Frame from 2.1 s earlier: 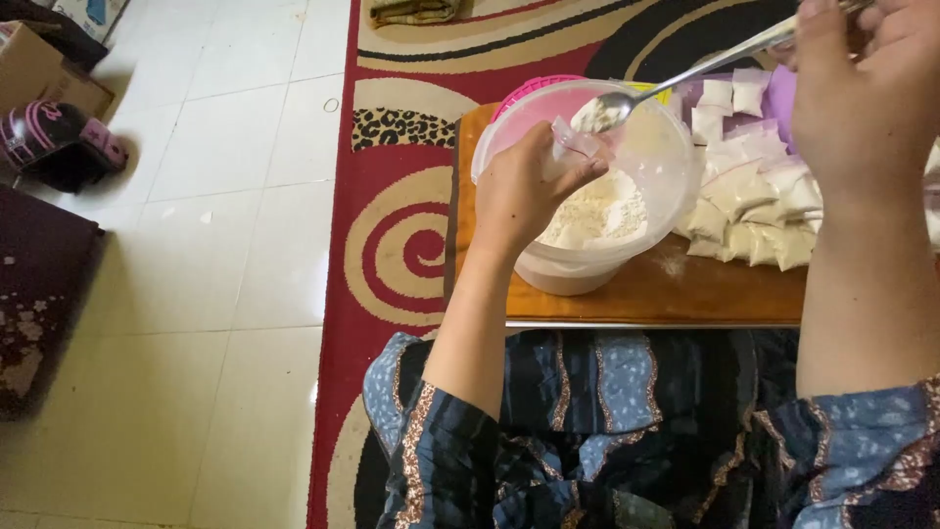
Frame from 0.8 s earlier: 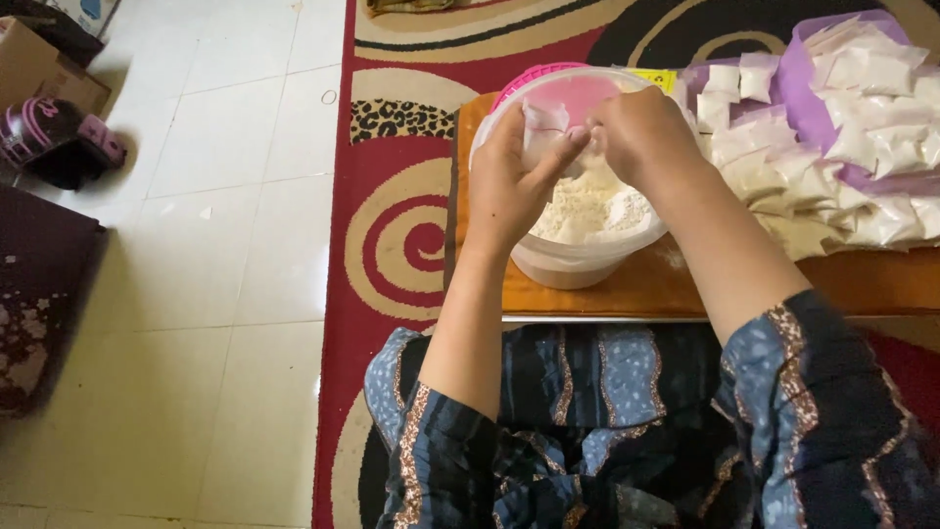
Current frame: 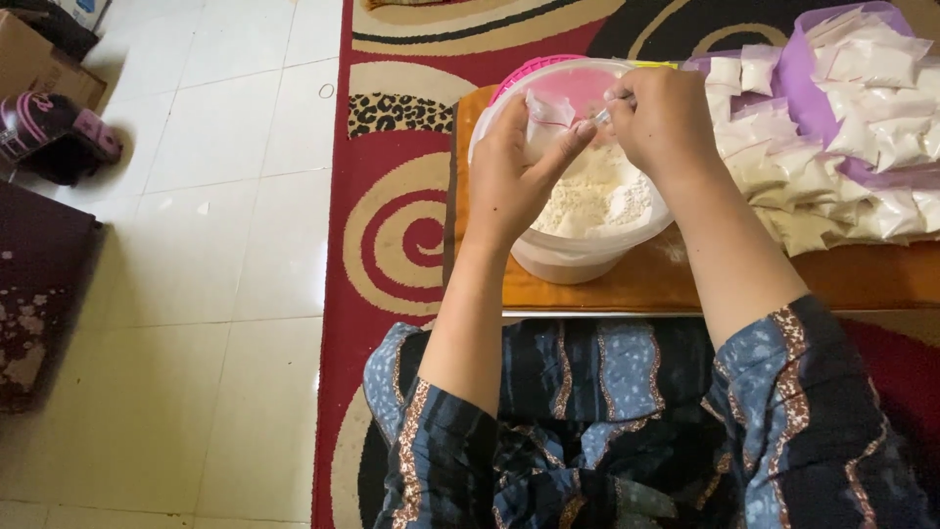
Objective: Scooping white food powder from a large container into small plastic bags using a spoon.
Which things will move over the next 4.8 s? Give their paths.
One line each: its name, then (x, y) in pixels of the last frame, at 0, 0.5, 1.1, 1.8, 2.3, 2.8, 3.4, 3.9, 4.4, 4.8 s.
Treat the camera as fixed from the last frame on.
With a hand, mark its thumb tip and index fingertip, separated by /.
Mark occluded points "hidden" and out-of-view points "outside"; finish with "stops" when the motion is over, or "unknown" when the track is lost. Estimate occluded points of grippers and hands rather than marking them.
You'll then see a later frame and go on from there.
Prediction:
long metal spoon: (614, 107) (617, 103) (670, 60) (625, 108) (679, 38) (640, 77) (614, 104) (614, 100) (697, 52) (639, 109)
small clear zip bag: (548, 128) (548, 128) (558, 135) (563, 138) (546, 130) (544, 121) (537, 119) (547, 127) (569, 141) (564, 142)
left hand: (589, 127)/(559, 120) (591, 129)/(558, 126) (601, 145)/(545, 150) (605, 154)/(553, 150) (589, 129)/(551, 133) (588, 125)/(555, 109) (581, 122)/(544, 110) (590, 127)/(555, 130) (607, 161)/(553, 134) (608, 164)/(556, 142)
right hand: (620, 99)/(617, 94) (623, 96)/(616, 96) outside (668, 73)/(661, 66) outside/(765, 5) (597, 136)/(592, 133) (623, 96)/(622, 93) (640, 85)/(633, 76) outside (688, 73)/(687, 70)

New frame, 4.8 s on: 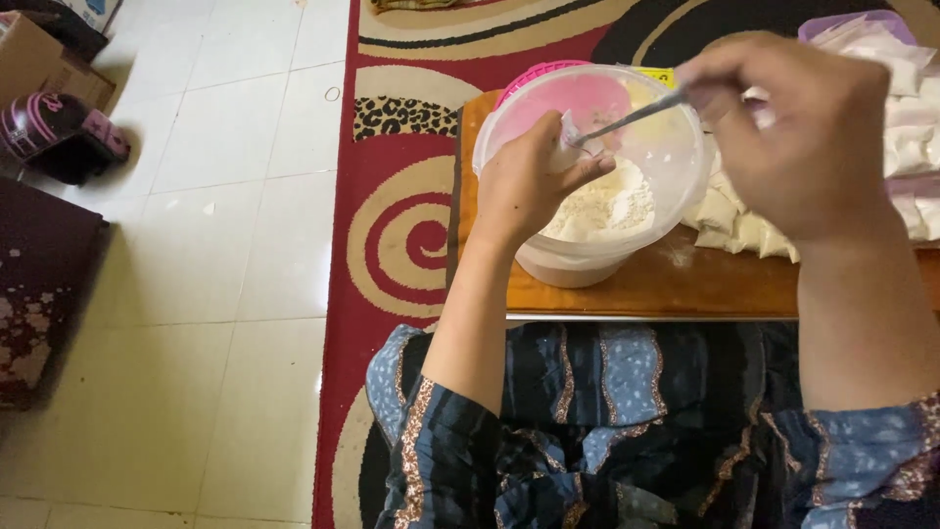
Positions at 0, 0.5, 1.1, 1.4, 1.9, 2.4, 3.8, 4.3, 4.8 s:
long metal spoon: (643, 112) (694, 61) (633, 102) (615, 114) (619, 110) (652, 83) (674, 62) (641, 92) (618, 112)
small clear zip bag: (568, 144) (560, 136) (562, 128) (559, 125) (558, 124) (563, 134) (552, 130) stops
left hand: (611, 166)/(560, 144) (603, 144)/(558, 120) (609, 140)/(555, 139) (596, 132)/(561, 122) (593, 128)/(560, 126) (601, 140)/(552, 128) (584, 134)/(565, 127) (593, 129)/(558, 132) (599, 131)/(558, 139)
right hand: (692, 77)/(691, 73) (776, 34)/(781, 36) (608, 144)/(596, 138) (612, 112)/(613, 115) (630, 101)/(629, 92) (716, 42)/(709, 32) (738, 19)/(725, 13) (597, 142)/(593, 135) (633, 95)/(628, 92)

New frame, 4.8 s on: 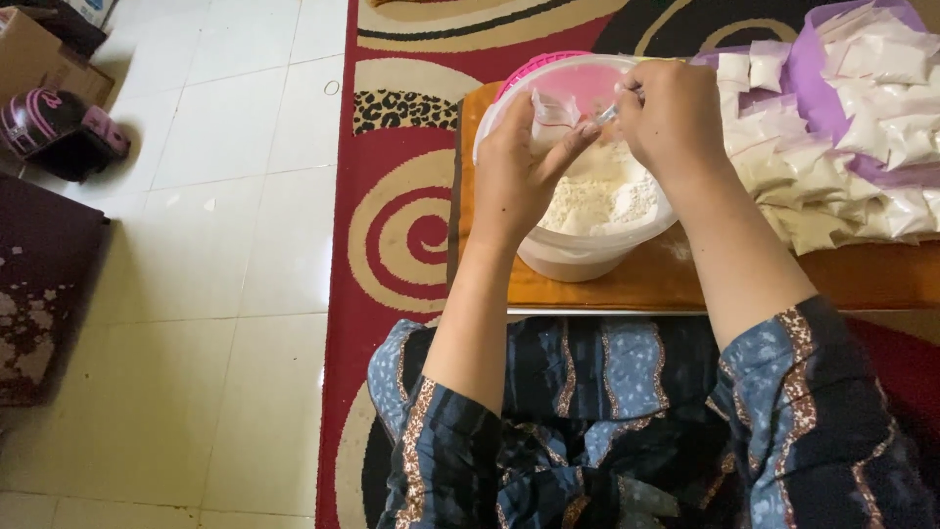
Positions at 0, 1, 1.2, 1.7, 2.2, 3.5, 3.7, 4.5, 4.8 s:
long metal spoon: (615, 109) (614, 107) (614, 103) (669, 75) (686, 87) hidden hidden (615, 107) (616, 105)
small clear zip bag: (552, 123) (551, 124) (552, 123) (577, 132) (579, 142) (568, 132) stops
left hand: (596, 128)/(555, 137) (595, 129)/(555, 139) (597, 128)/(554, 137) (608, 159)/(556, 127) (612, 166)/(561, 154) (613, 153)/(551, 114) (609, 152)/(550, 111) (612, 147)/(554, 132) (611, 148)/(552, 133)
right hand: (631, 92)/(626, 89) (630, 94)/(622, 93) (632, 83)/(629, 84) (755, 22)/(755, 20) (803, 21)/(801, 7) (612, 138)/(615, 136) (600, 138)/(598, 126) (638, 91)/(631, 87) (643, 90)/(631, 86)

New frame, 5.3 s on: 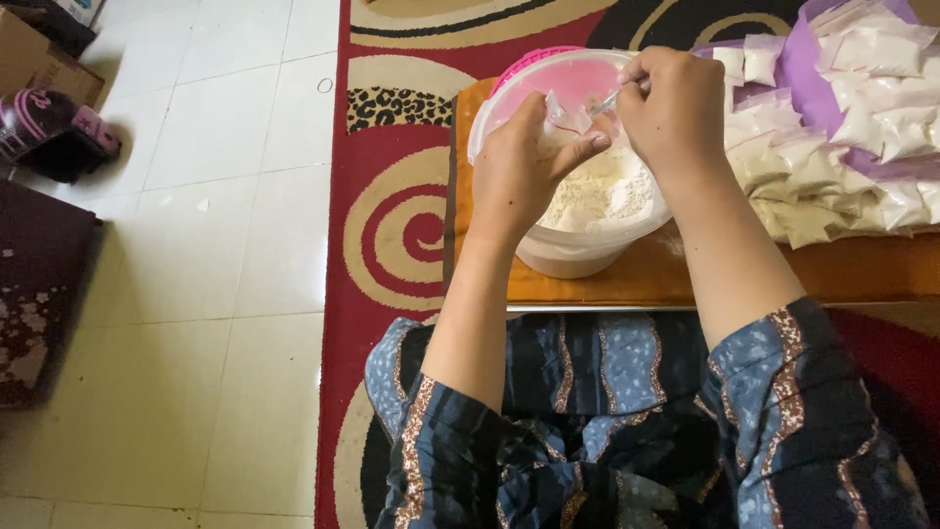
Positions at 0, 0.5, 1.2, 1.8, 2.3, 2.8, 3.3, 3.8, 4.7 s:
long metal spoon: (611, 100) (625, 87) (670, 82) (672, 94) (612, 119) (607, 107) (613, 102) (617, 104) (604, 114)
left hand: (607, 143)/(549, 119) (609, 147)/(549, 117) (611, 165)/(560, 144) (610, 150)/(556, 136) (600, 142)/(554, 126) (604, 136)/(555, 126) (603, 135)/(552, 132) stops
right hand: (639, 83)/(628, 79) (662, 66)/(649, 60) (780, 14)/(780, 6) (766, 115)/(750, 107) (623, 116)/(623, 119) (626, 102)/(618, 90) (635, 89)/(629, 89) (642, 88)/(633, 83) (630, 102)/(618, 94)

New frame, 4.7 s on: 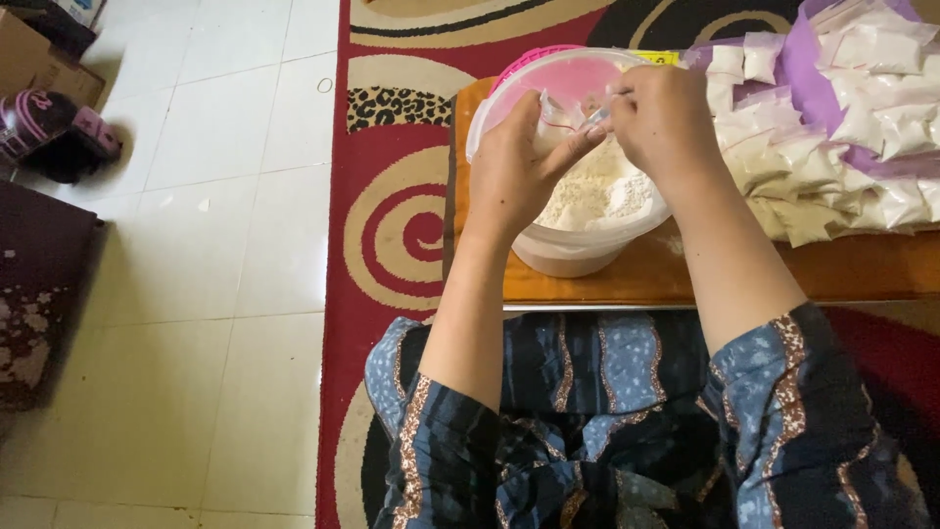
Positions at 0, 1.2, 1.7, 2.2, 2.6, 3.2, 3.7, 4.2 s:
long metal spoon: (604, 112) (698, 51) (651, 97) (687, 55) (630, 153) hidden hidden hidden
small clear zip bag: (557, 125) (569, 136) (569, 137) (563, 131) (562, 131) (560, 127) (582, 134) (578, 145)
left hand: (604, 131)/(551, 135) (607, 156)/(549, 128) (609, 165)/(554, 146) (602, 145)/(546, 125) (605, 152)/(547, 121) (594, 144)/(545, 102) (570, 119)/(564, 115) (562, 118)/(559, 123)
right hand: (630, 100)/(618, 92) outside (739, 33)/(728, 27) (788, 38)/(783, 30) (642, 119)/(635, 125) (587, 118)/(594, 128) (612, 100)/(611, 109) (591, 110)/(598, 122)

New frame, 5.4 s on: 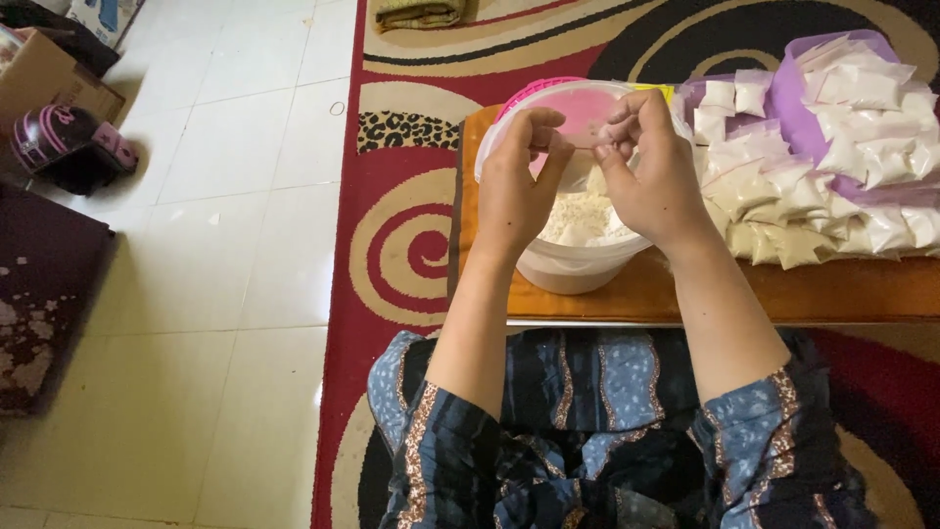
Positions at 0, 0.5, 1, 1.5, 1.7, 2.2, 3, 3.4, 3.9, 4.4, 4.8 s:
small clear zip bag: (579, 165) (579, 164) (580, 163) (588, 172) (586, 170) (577, 171) (582, 160) (701, 108) (768, 171) (756, 163) (756, 163)
left hand: (566, 149)/(561, 122) (567, 151)/(562, 120) (569, 151)/(560, 123) (579, 160)/(570, 127) (571, 158)/(561, 136) (552, 143)/(540, 136) (546, 139)/(537, 137) (575, 124)/(563, 103) (574, 137)/(565, 131) stops
right hand: (599, 148)/(614, 120) (590, 155)/(603, 119) (594, 156)/(606, 124) (587, 148)/(601, 137) (585, 151)/(593, 133) (601, 137)/(608, 119) (584, 151)/(597, 147) (740, 94)/(750, 80) (792, 162)/(792, 156) (760, 148)/(771, 127) (641, 161)/(657, 128)

